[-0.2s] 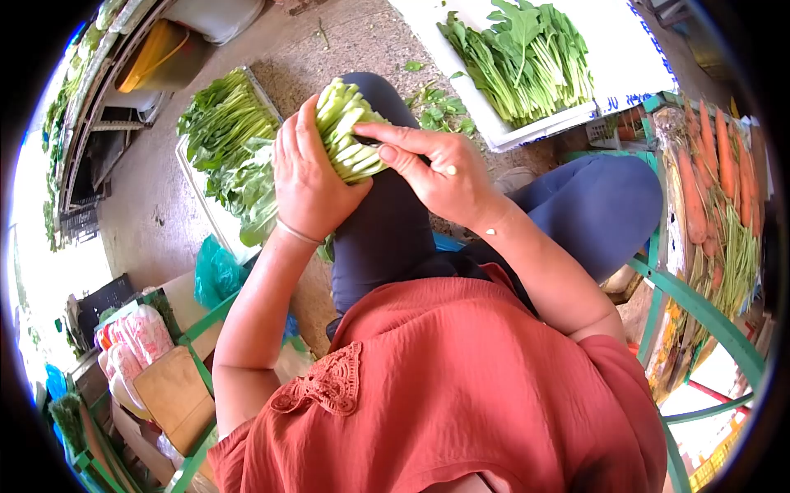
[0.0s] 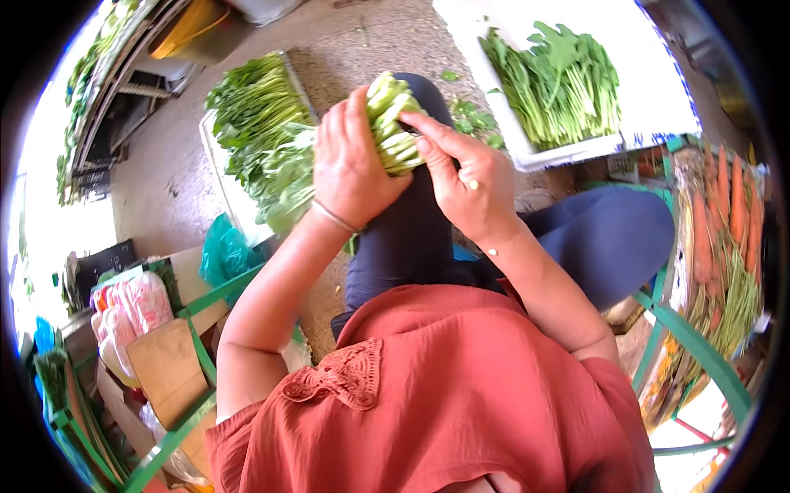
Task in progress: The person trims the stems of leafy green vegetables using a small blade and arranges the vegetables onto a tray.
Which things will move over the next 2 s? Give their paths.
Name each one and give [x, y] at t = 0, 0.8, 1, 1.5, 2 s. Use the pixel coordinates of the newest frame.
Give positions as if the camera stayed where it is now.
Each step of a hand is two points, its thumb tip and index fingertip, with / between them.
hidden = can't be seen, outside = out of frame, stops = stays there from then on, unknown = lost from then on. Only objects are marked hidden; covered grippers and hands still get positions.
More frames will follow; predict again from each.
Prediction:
bunch of leafy greens with trimmed stems: [352, 145] [352, 142] [349, 141] [347, 141] [296, 138]
small knife with green handle: [413, 132] [491, 97] [469, 129] [485, 118] [499, 109]
left hand: [400, 155]/[366, 86] [386, 163]/[348, 87] [367, 165]/[335, 93] [370, 169]/[331, 96] [317, 155]/[282, 99]
right hand: [420, 140]/[409, 120] [502, 115]/[499, 101] [462, 130]/[463, 110] [390, 107]/[383, 89] [492, 79]/[485, 78]

